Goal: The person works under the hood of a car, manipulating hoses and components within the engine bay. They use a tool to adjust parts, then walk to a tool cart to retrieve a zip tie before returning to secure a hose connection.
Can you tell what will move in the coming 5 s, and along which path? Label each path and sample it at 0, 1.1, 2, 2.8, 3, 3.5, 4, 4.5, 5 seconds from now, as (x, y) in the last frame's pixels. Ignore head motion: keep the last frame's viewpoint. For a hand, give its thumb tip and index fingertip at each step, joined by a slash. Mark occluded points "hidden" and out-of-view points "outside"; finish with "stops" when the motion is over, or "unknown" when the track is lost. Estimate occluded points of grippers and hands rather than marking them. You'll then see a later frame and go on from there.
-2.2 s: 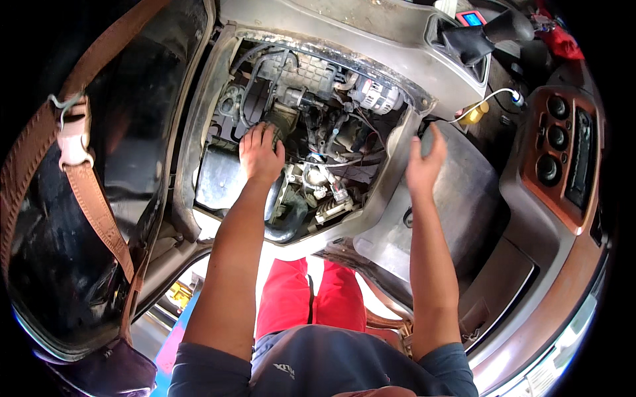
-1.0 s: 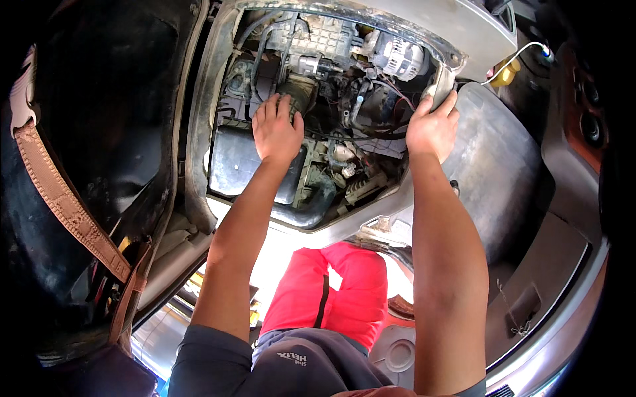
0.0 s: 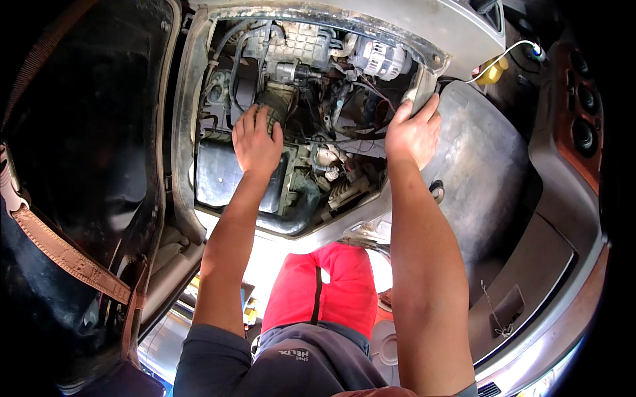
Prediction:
left hand: (275, 124)/(265, 107) (274, 122)/(264, 106) (276, 118)/(265, 104) (250, 62)/(255, 72) (245, 63)/(245, 71) stops
right hand: (408, 103)/(438, 97) (408, 100)/(438, 97) (405, 103)/(421, 92) (405, 112)/(421, 99) (404, 111)/(436, 96) stops

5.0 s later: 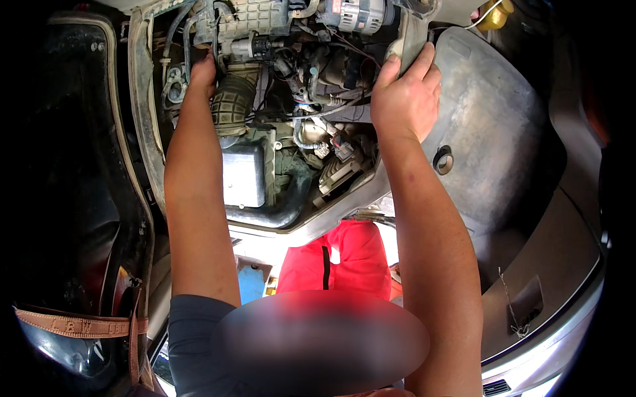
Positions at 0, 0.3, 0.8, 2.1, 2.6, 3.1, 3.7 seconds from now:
left hand: (211, 49)/(216, 57) (211, 47)/(218, 52) (209, 47)/(216, 57) (208, 54)/(212, 55) (347, 201)/(332, 188) (356, 211)/(338, 180) (343, 210)/(333, 184)

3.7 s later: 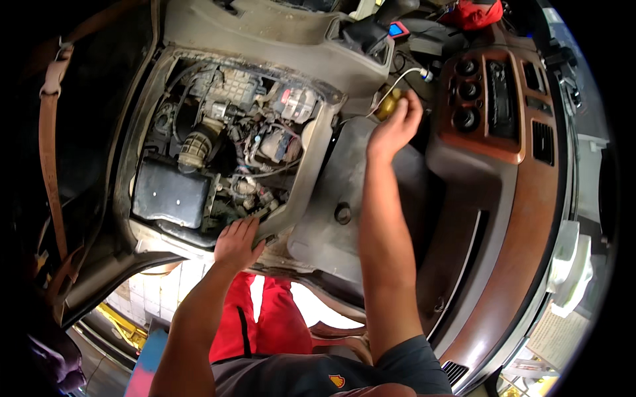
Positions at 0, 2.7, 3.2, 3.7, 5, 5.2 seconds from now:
left hand: (259, 244)/(254, 220) (262, 244)/(259, 221) (265, 243)/(261, 221) (262, 240)/(258, 218) (131, 310)/(134, 304) (104, 300)/(107, 294)

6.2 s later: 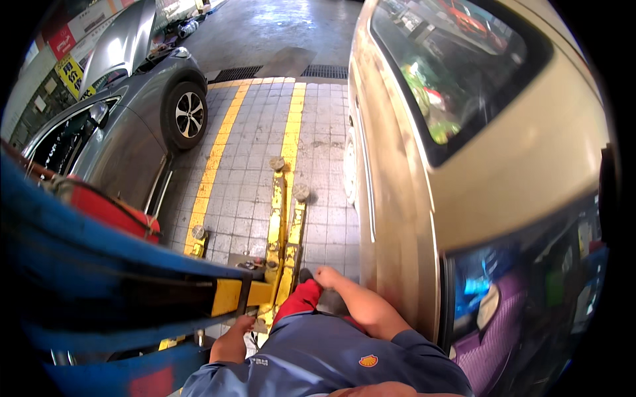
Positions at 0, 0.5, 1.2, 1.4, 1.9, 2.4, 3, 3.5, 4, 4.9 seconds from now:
left hand: (254, 317)/(254, 321) (290, 188)/(289, 186) (255, 172)/(258, 175) (252, 134)/(252, 137) (308, 40)/(307, 41) (316, 54)/(315, 57) (405, 40)/(405, 42) (419, 58)/(417, 58) (480, 85)/(479, 87) (534, 142)/(532, 144)
right hand: (316, 277)/(317, 277) (333, 190)/(332, 192) (322, 101)/(321, 102) (331, 98)/(331, 100) (332, 70)/(333, 73) (372, 61)/(372, 64) (402, 82)/(401, 84) (444, 86)/(442, 87) (482, 106)/(480, 110) (509, 154)/(507, 155)

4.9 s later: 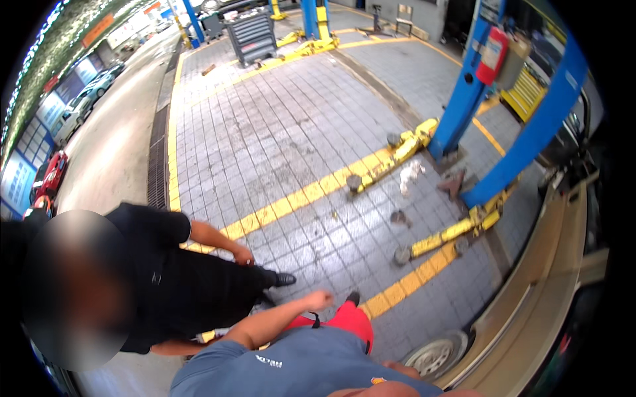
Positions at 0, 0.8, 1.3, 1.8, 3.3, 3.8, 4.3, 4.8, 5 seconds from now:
left hand: (331, 301)/(330, 298) (308, 121)/(309, 123) (238, 151)/(237, 156) (240, 82)/(240, 85) (218, 36)/(219, 36) (230, 21)/(230, 20) stops
right hand: (381, 351)/(384, 353) (388, 214)/(391, 217) (306, 73)/(308, 76) (319, 96)/(321, 98) (248, 43)/(249, 45) (242, 13)/(243, 13) (250, 12)/(250, 12) (250, 14)/(250, 14) (246, 8)/(247, 8)

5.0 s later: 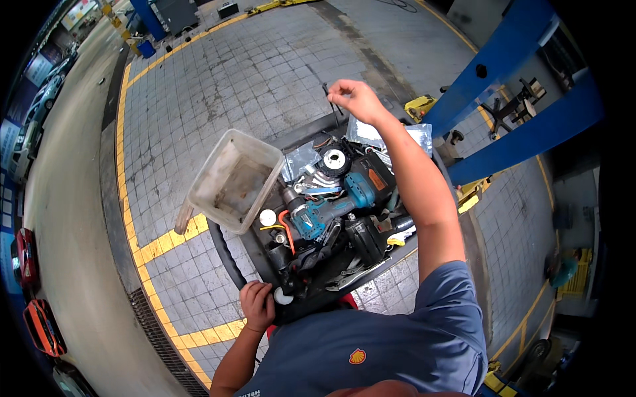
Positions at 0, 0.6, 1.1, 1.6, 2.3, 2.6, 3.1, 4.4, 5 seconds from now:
black zip tie: (335, 102) (346, 343) (395, 385) (446, 388) (479, 385) (488, 341) (516, 346) (544, 333) (552, 335)
black zip tie: (330, 98) (362, 337) outside hidden hidden hidden hidden hidden hidden
left hand: (270, 295)/(270, 287) (337, 350)/(341, 348) (387, 388)/(379, 389) (379, 314)/(377, 307) (479, 385)/(478, 382) (484, 347)/(482, 346) (514, 350)/(513, 350) (543, 336)/(542, 336) (550, 340)/(549, 340)
right hand: (331, 97)/(332, 95) (353, 345)/(352, 344) outside unknown

